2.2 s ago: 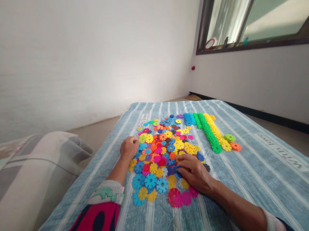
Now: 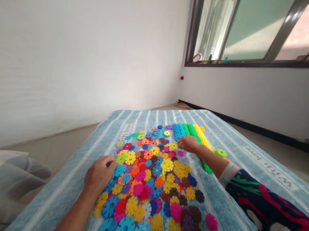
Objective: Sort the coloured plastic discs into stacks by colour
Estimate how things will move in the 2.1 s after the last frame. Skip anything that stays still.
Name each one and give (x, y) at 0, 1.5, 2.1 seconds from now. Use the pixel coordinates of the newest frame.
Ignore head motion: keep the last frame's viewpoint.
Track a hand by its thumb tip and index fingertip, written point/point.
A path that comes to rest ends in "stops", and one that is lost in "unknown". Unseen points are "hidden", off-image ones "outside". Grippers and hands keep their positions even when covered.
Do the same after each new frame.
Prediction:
yellow plastic disc: (178, 144) (183, 149) (187, 165)
right hand: (179, 145)/(178, 145) (183, 151)/(184, 152) (190, 170)/(189, 168)

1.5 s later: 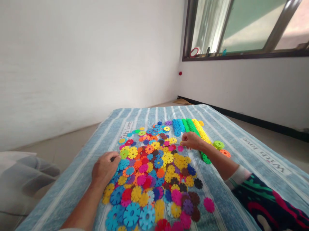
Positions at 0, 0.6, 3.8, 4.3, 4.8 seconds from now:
yellow plastic disc: (182, 142) (186, 157) (202, 124) stops
right hand: (182, 144)/(183, 146) (189, 162)/(187, 160) (203, 126)/(201, 127) (187, 160)/(185, 162) (193, 163)/(189, 165)

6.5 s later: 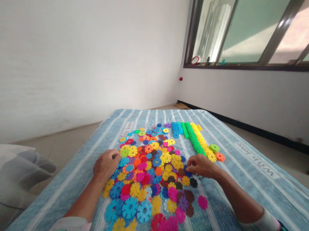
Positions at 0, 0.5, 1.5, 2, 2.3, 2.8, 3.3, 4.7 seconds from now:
right hand: (189, 170)/(190, 172) (191, 168)/(190, 170) (185, 160)/(181, 155) (182, 156)/(179, 153) (176, 154)/(174, 154) (170, 161)/(168, 156) (169, 162)/(167, 155) (180, 168)/(181, 167)

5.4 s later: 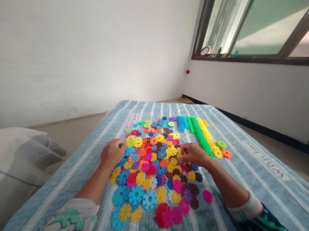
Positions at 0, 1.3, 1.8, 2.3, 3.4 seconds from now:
yellow plastic disc: (180, 155) (211, 122) (205, 124) stops
right hand: (182, 160)/(183, 157) (211, 122)/(212, 123) (205, 125)/(206, 124) (207, 124)/(206, 123) (186, 154)/(186, 153)

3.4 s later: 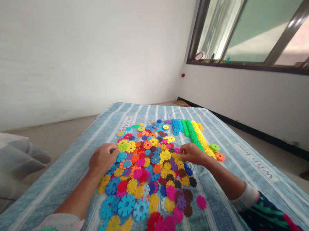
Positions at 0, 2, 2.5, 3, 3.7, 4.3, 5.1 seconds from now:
yellow plastic disc: (179, 157) (201, 131) (202, 127) (201, 127) (203, 129) stops
right hand: (181, 159)/(181, 157) (199, 132)/(203, 133) (203, 129)/(204, 129) (202, 130)/(203, 127) (179, 153)/(178, 154) (154, 157)/(155, 150) (155, 154)/(150, 150)

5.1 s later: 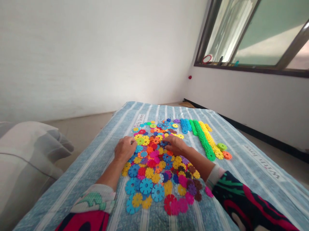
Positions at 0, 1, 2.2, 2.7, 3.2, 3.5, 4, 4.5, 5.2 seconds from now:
yellow plastic disc: hidden hidden (179, 157) (179, 157) (179, 157) (179, 157) (182, 149) (212, 127) (209, 129)
right hand: (166, 148)/(161, 144) (190, 149)/(188, 150) (181, 157)/(180, 159) (179, 161)/(175, 156) (178, 163)/(176, 157) (178, 162)/(176, 158) (181, 154)/(184, 153) (211, 127)/(215, 128) (210, 131)/(209, 128)

